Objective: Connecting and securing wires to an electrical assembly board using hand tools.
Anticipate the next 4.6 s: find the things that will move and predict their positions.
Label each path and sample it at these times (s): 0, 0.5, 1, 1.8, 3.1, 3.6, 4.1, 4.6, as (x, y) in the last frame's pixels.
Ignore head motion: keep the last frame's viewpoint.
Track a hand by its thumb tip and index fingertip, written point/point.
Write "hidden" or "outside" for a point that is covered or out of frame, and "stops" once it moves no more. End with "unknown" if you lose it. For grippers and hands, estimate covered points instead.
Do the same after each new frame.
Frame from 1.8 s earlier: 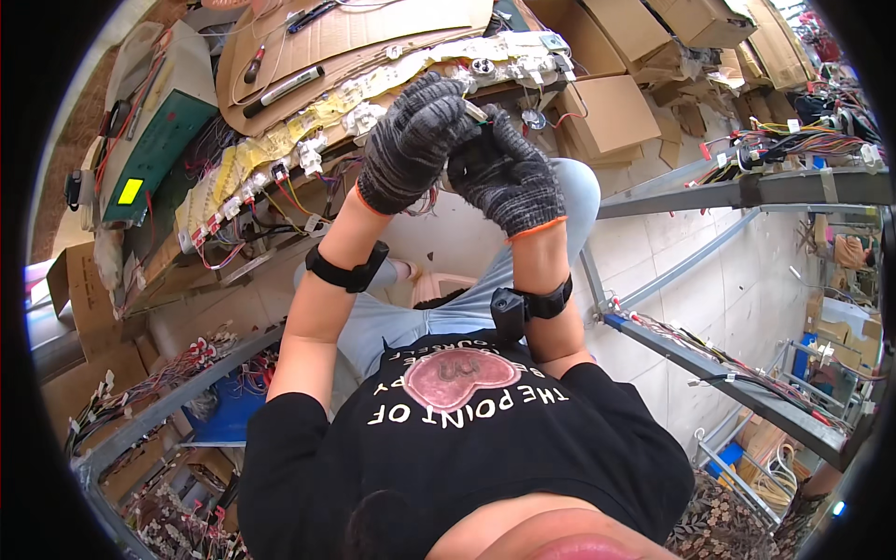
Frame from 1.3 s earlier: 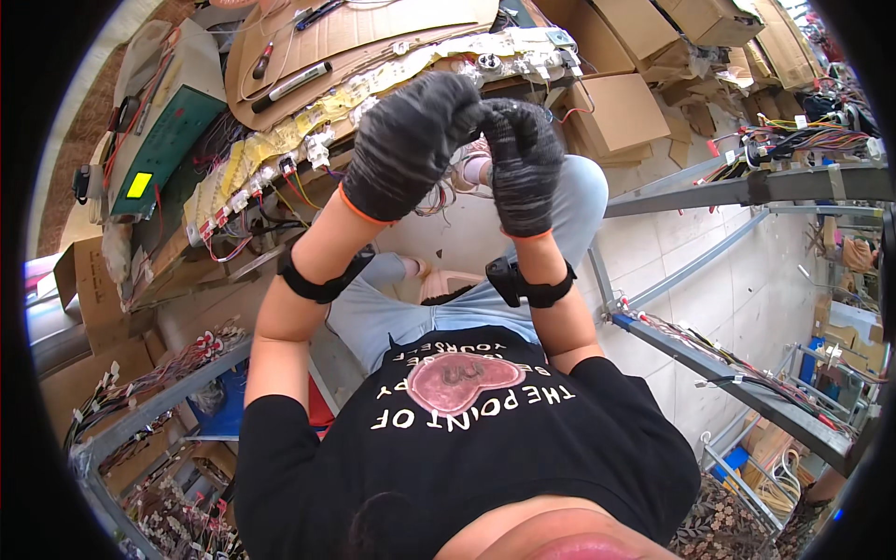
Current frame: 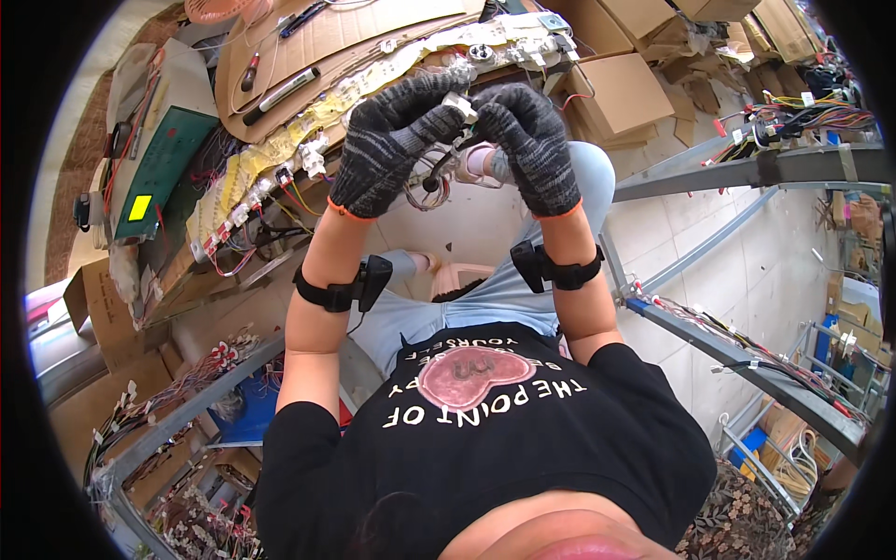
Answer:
wire harness with white connector: (461, 112) (477, 102) (481, 100) (482, 90) (446, 161) (470, 99) (454, 155) (438, 172)
left hand: (456, 110)/(460, 84) (463, 107)/(463, 84) (484, 120)/(467, 84) (481, 108)/(472, 75) (438, 139)/(459, 111) (453, 147)/(476, 116) (458, 101)/(479, 75) (453, 123)/(483, 114)
right hand: (480, 117)/(477, 106) (500, 117)/(510, 98) (507, 119)/(509, 102) (529, 109)/(512, 92) (474, 131)/(474, 119) (474, 137)/(471, 109) (491, 79)/(486, 85) (484, 88)/(475, 98)

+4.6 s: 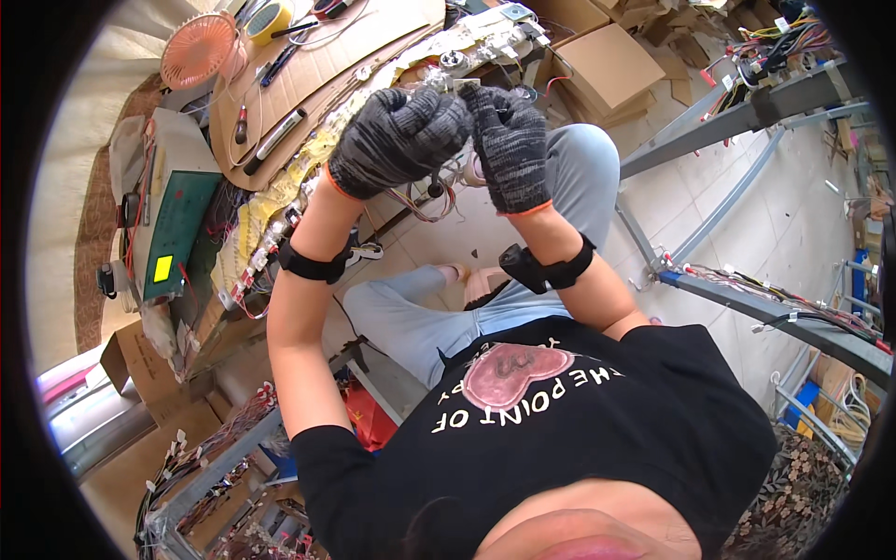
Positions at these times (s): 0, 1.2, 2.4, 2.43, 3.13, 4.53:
wire harness with white connector: (435, 185) (455, 132) (438, 122) (439, 122) (447, 109) (426, 109)
left hand: (440, 135)/(465, 119) (461, 164)/(460, 156) (438, 134)/(427, 99) (438, 133)/(423, 97) (442, 122)/(426, 96) (421, 126)/(407, 99)
right hand: (459, 94)/(454, 105) (462, 118)/(467, 121) (469, 134)/(472, 115) (472, 134)/(475, 115) (478, 136)/(469, 108) (472, 128)/(451, 109)

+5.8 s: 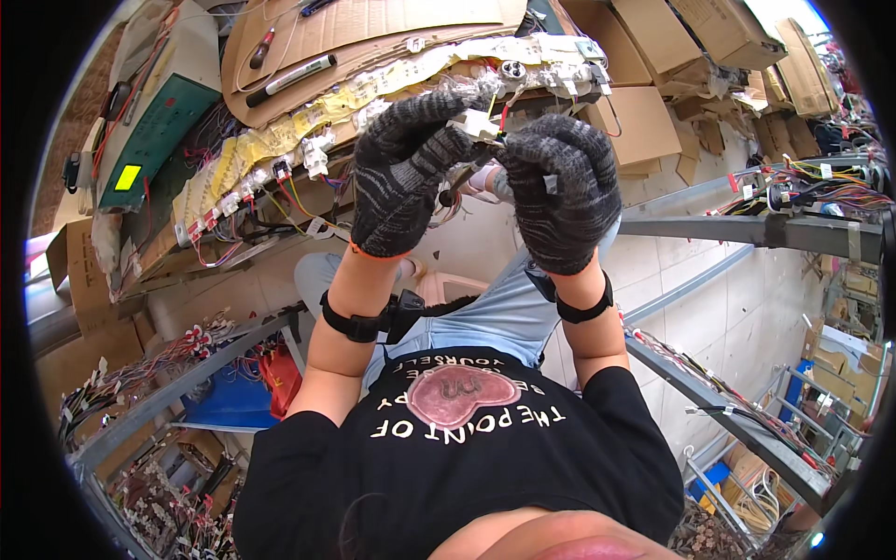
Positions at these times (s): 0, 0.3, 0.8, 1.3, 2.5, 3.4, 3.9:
wire harness with white connector: (480, 127) (495, 138) (438, 162) (438, 149) (454, 133) (451, 131) (455, 166)
black-handled pick tool: hidden hidden outside outside (495, 241) (526, 204) (579, 278)
left hand: (451, 136)/(455, 109) (485, 161)/(483, 131) (435, 188)/(426, 175) outside (433, 139)/(469, 113) (431, 154)/(437, 136) (465, 207)/(443, 190)
right hand: (508, 159)/(519, 141) (515, 151)/(522, 142) (499, 190)/(457, 108) (461, 152)/(466, 115) (444, 185)/(440, 148) (462, 172)/(495, 137) (511, 262)/(531, 216)

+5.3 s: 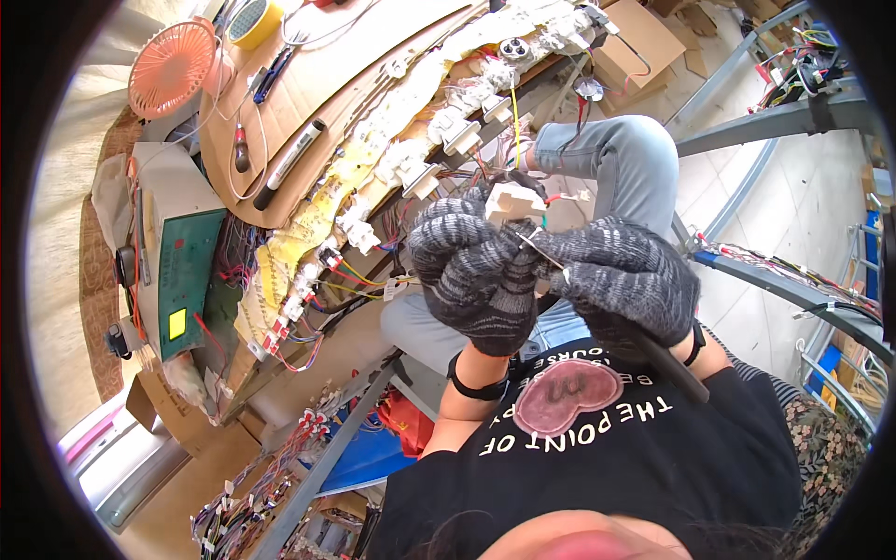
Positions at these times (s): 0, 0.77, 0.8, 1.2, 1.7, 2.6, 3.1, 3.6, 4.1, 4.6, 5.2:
wire harness with white connector: (515, 202) (506, 191) (507, 190) (507, 191) (508, 190) (522, 162) (488, 152) (536, 216) (533, 216) (557, 232) (557, 228)
black-handled pick tool: (661, 357) (683, 321) (682, 318) (702, 298) (647, 376) (643, 345) (738, 274) (635, 187) (718, 257) (693, 333) (705, 315)
left hand: (521, 226)/(506, 224) (517, 235)/(493, 226) (515, 235)/(493, 225) (520, 224)/(509, 218) (525, 226)/(509, 223) (518, 214)/(495, 198) (468, 197)/(442, 189) (442, 211)/(422, 172) (507, 207)/(496, 207) (528, 226)/(519, 222) (520, 232)/(511, 224)
right hand: (568, 292)/(561, 259) (571, 299)/(561, 273) (572, 299)/(562, 272) (565, 254)/(556, 226) (563, 295)/(544, 250) (585, 268)/(574, 255) (637, 216)/(623, 191) (546, 187)/(525, 169) (602, 222)/(595, 143) (595, 275)/(585, 251) (592, 295)/(585, 275)

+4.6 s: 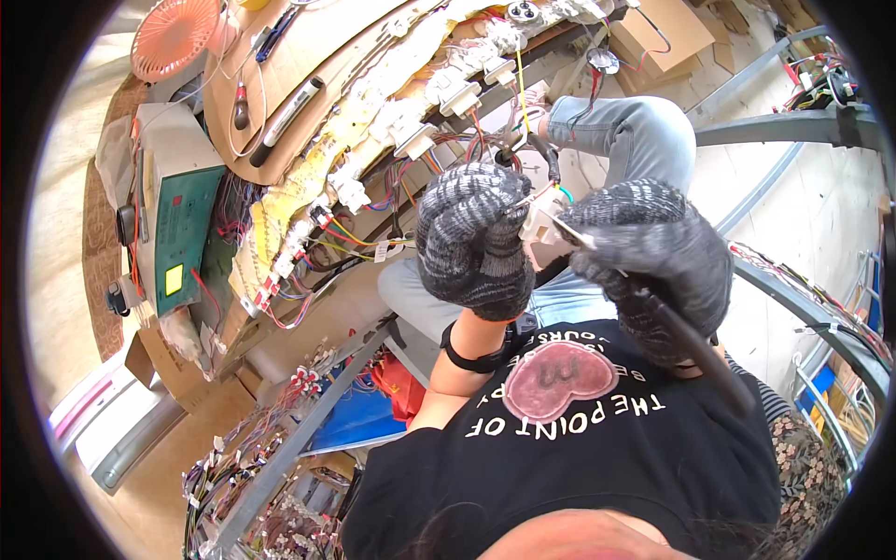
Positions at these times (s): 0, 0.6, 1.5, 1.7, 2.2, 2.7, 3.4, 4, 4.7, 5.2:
wire harness with white connector: (546, 207) (549, 204) (548, 185) (549, 188) (558, 184) (569, 168) (529, 162) (505, 150) (484, 146) (485, 149)
black-handled pick tool: (679, 333) (696, 316) (719, 276) (656, 361) (629, 343) (651, 321) (533, 193) (401, 89) stops
left hand: (516, 199)/(506, 195) (509, 205)/(500, 195) (536, 213)/(528, 215) (520, 190)/(508, 191) (528, 180)/(519, 172) (549, 165)/(540, 155) (504, 154)/(495, 143) (502, 171)/(463, 132) (504, 167)/(465, 126) (503, 172)/(463, 134)
right hand: (580, 257)/(570, 230) (576, 278)/(569, 255) (590, 262)/(574, 235) (581, 268)/(568, 248) (568, 250)/(566, 260) (591, 223)/(582, 220) (543, 94)/(549, 80) (533, 140)/(523, 119) (564, 154)/(528, 123) (551, 161)/(524, 136)

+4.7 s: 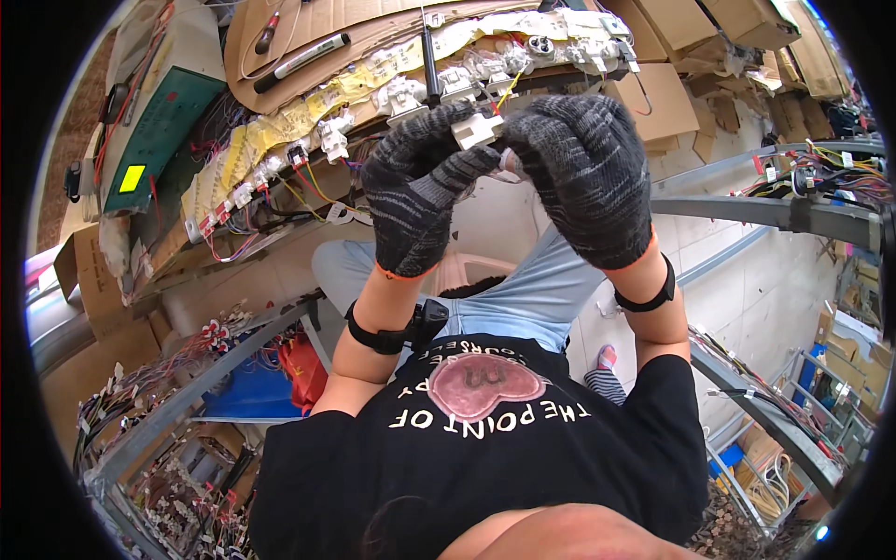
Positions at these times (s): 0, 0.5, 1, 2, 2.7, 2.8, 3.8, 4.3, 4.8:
wire harness with white connector: (476, 130) (476, 133) (476, 140) (457, 154) (469, 98) (467, 96) (519, 120) (526, 100) (527, 103)
left hand: (486, 153)/(465, 111) (482, 157)/(462, 116) (484, 159)/(465, 123) (448, 169)/(449, 123) (457, 101)/(458, 87) (455, 95)/(456, 83) (504, 73)/(496, 50) (506, 54)/(505, 40) (511, 64)/(507, 55)
right hand: (537, 159)/(519, 121) (525, 160)/(513, 130) (530, 170)/(505, 138) (485, 158)/(482, 124) (496, 106)/(503, 93) (490, 104)/(497, 91) (536, 80)/(530, 60) (560, 65)/(549, 41) (545, 57)/(554, 47)

